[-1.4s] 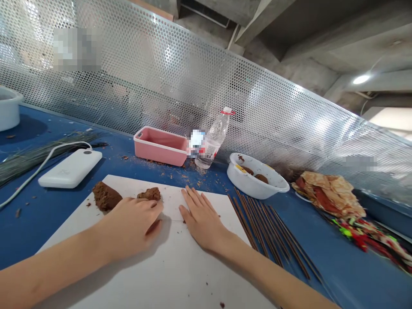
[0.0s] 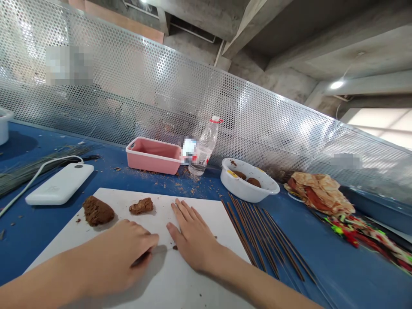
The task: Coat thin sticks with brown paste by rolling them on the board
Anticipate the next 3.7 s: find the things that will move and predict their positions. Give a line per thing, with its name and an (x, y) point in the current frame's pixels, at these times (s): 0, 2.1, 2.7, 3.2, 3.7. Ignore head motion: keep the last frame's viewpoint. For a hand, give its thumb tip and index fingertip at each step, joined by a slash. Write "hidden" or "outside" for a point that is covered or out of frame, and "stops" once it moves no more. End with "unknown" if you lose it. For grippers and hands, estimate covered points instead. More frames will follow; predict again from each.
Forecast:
thin stick coated with brown paste: (175, 247) (164, 246) (167, 258) (171, 259) (166, 258)
right hand: (169, 223)/(172, 205) (155, 213)/(164, 195) (157, 231)/(159, 208) (152, 236)/(156, 213) (156, 220)/(155, 204)

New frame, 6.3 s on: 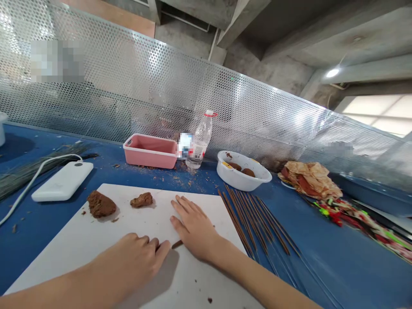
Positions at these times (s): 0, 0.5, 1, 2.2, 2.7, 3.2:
thin stick coated with brown paste: (177, 245) (181, 254) (179, 244) (180, 259) (182, 259) (186, 254)
left hand: (146, 252)/(157, 250) (158, 255)/(153, 254) (152, 251)/(153, 254) (150, 259)/(142, 267) (149, 259)/(141, 266) unknown
right hand: (173, 215)/(172, 201) (174, 219)/(174, 202) (173, 211)/(175, 195) (181, 228)/(180, 209) (184, 232)/(182, 211) (186, 214)/(185, 199)

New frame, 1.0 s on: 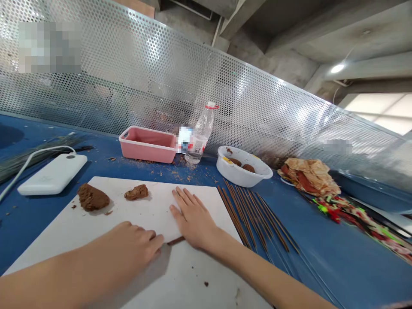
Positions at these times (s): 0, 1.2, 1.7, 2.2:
thin stick coated with brown paste: (176, 241) (177, 257) (179, 257) (184, 251)
left hand: (148, 248)/(149, 252) (145, 258)/(136, 267) (144, 257)/(135, 266) unknown
right hand: (171, 207)/(172, 191) (179, 226)/(178, 206) (182, 229)/(180, 207) (184, 211)/(184, 195)

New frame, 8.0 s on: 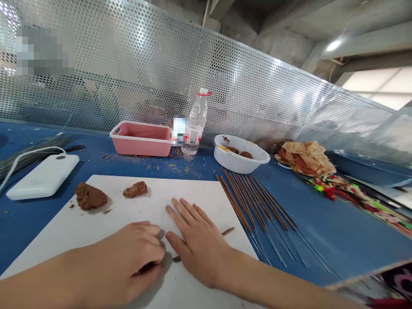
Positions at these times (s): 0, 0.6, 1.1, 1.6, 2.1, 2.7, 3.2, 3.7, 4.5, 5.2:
thin stick coated with brown paste: (178, 258) (173, 239) (172, 234) (168, 234) (173, 239) (170, 252) (170, 260) (170, 263) (170, 268) (161, 261)
small wad of brown paste: (145, 269) (147, 248) (138, 233) (130, 218) (122, 202) (120, 202) (121, 201) (119, 202) stops
left hand: (159, 263)/(147, 273) (158, 245)/(145, 255) (152, 211)/(127, 226) unknown
right hand: (168, 232)/(166, 208) (160, 216)/(160, 196) (152, 207)/(156, 189) (146, 214)/(148, 192) (146, 230)/(150, 204) (134, 245)/(141, 211) (123, 269)/(134, 224) unknown

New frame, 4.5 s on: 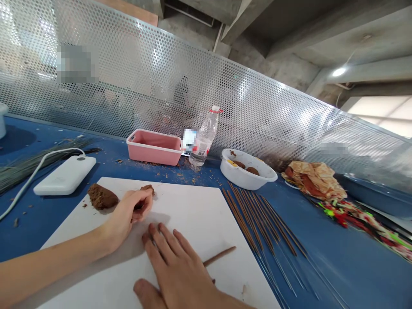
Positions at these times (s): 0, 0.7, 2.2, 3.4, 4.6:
thin stick coated with brown paste: (180, 278) (172, 270) (171, 287) hidden hidden
right hand: (133, 279)/(143, 234) (130, 264)/(139, 222) (148, 262)/(152, 225) unknown

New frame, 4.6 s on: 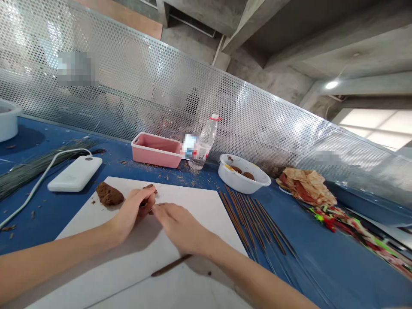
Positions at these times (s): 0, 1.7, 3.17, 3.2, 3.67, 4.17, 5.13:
thin stick coated with brown paste: hidden (171, 285) (180, 291) (180, 289) (188, 258) stops

